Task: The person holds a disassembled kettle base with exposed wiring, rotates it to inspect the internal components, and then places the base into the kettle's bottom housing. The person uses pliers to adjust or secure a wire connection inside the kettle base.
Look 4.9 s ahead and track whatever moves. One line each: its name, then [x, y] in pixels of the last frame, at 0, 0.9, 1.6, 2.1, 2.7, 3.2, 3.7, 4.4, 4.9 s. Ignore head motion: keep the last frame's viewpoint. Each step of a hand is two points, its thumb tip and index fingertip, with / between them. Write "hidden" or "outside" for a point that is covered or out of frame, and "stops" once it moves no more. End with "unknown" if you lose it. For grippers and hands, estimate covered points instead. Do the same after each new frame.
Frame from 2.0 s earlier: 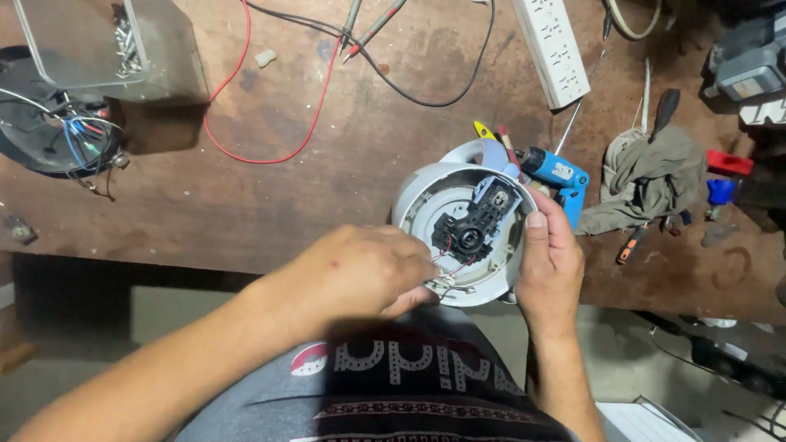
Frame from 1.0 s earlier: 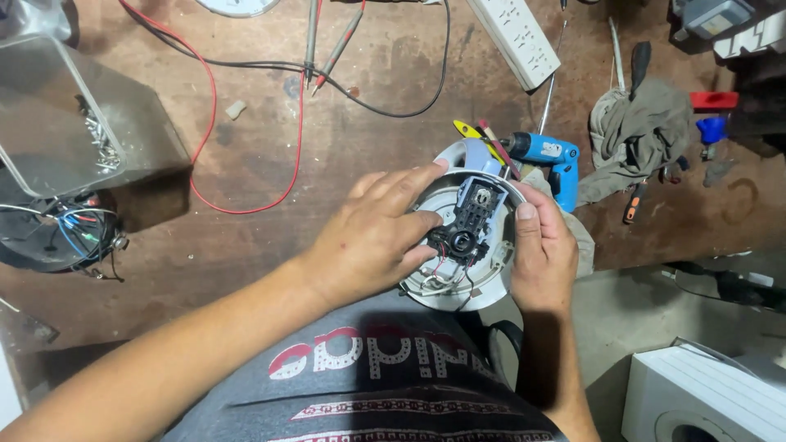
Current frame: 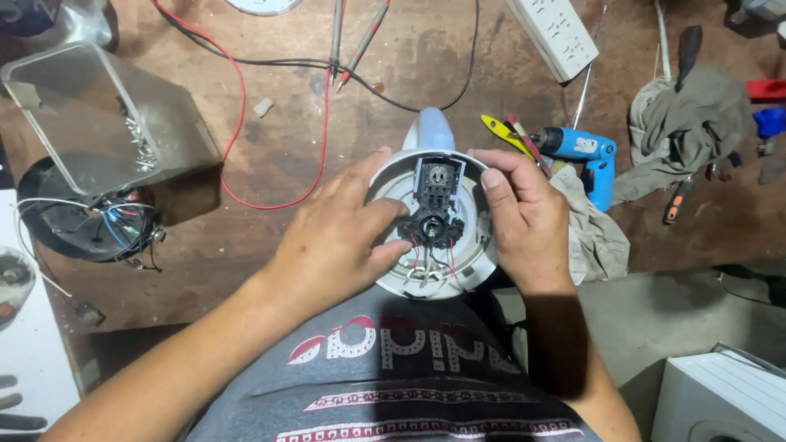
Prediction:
white electric kettle with blue handle and exposed wiring: [431, 217] [440, 219] [442, 215] [440, 213] [443, 209] [443, 209] [440, 208] [447, 207] [469, 211]
left hand: [402, 251]/[400, 211] [411, 248]/[411, 216] [406, 258]/[406, 218] [396, 235]/[402, 200] outside outside [377, 150]/[380, 158] [405, 207]/[404, 213] [429, 213]/[433, 202]
right hand: [489, 171]/[477, 156] [466, 240]/[467, 238] [466, 239]/[465, 228] [473, 227]/[478, 219] [474, 220]/[480, 211] [472, 218]/[478, 212] [471, 217]/[472, 207] [470, 222]/[468, 206] [548, 220]/[535, 198]

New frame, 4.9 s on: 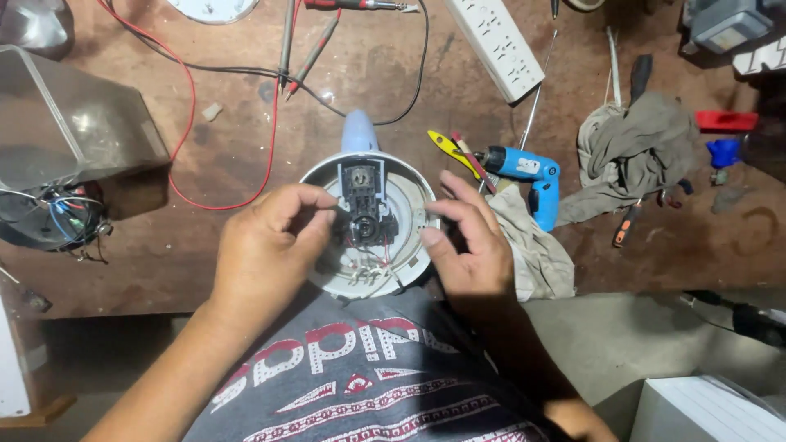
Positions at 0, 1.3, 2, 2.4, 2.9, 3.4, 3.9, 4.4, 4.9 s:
white electric kettle with blue handle and exposed wiring: [366, 219] [372, 223] [357, 225] [347, 228] [350, 227] [350, 226] [354, 221] [348, 226] [344, 227]
orange-handled needle-nose pliers: hidden [687, 265] [417, 248] [403, 240] [400, 233] [403, 228] [403, 219] [383, 210] [376, 220]
small metal screw: [336, 204] hidden [357, 236] [348, 236] [319, 250] [344, 229] [317, 240] hidden hidden
left hand: [325, 219]/[330, 208] [340, 231]/[353, 224] [343, 243]/[336, 219] [338, 241]/[331, 221] [339, 239]/[330, 225] [337, 236]/[328, 229] [336, 229]/[326, 213] [329, 237]/[321, 202] [323, 238]/[317, 206]
right hand: [427, 232]/[427, 209] [753, 263]/[719, 246] [400, 318]/[363, 282] [384, 301]/[351, 274] [380, 292]/[354, 265] [393, 282]/[362, 249] [387, 269]/[366, 229] [349, 252]/[331, 225] [341, 273]/[326, 244]

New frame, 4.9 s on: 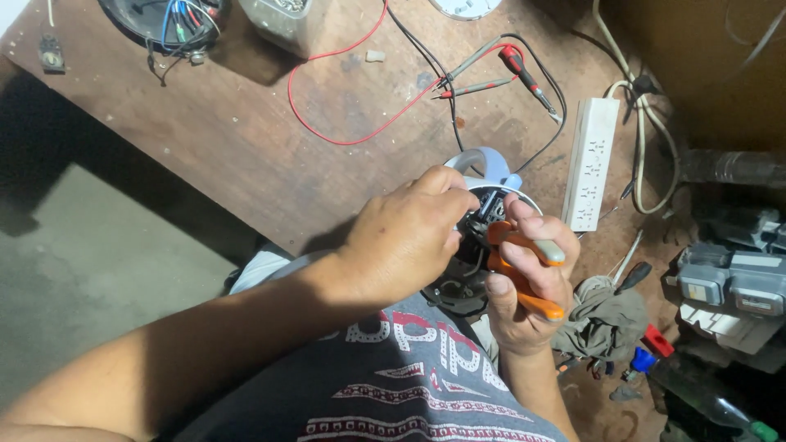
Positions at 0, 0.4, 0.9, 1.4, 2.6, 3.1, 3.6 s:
orange-handled needle-nose pliers: [513, 255] [509, 260] [518, 262] [546, 275] [527, 266] [649, 298] [576, 243]
left hand: [450, 235]/[471, 211] [451, 232]/[471, 208] [457, 234]/[470, 210] [458, 231]/[470, 210] [461, 227]/[472, 209] [467, 229]/[476, 206] [426, 10]/[429, 20]
right hand: [503, 281]/[508, 252] [493, 285]/[505, 252] [496, 284]/[523, 251] [536, 291]/[549, 288] [513, 265]/[521, 270] [690, 324]/[728, 306] [555, 235]/[552, 215]

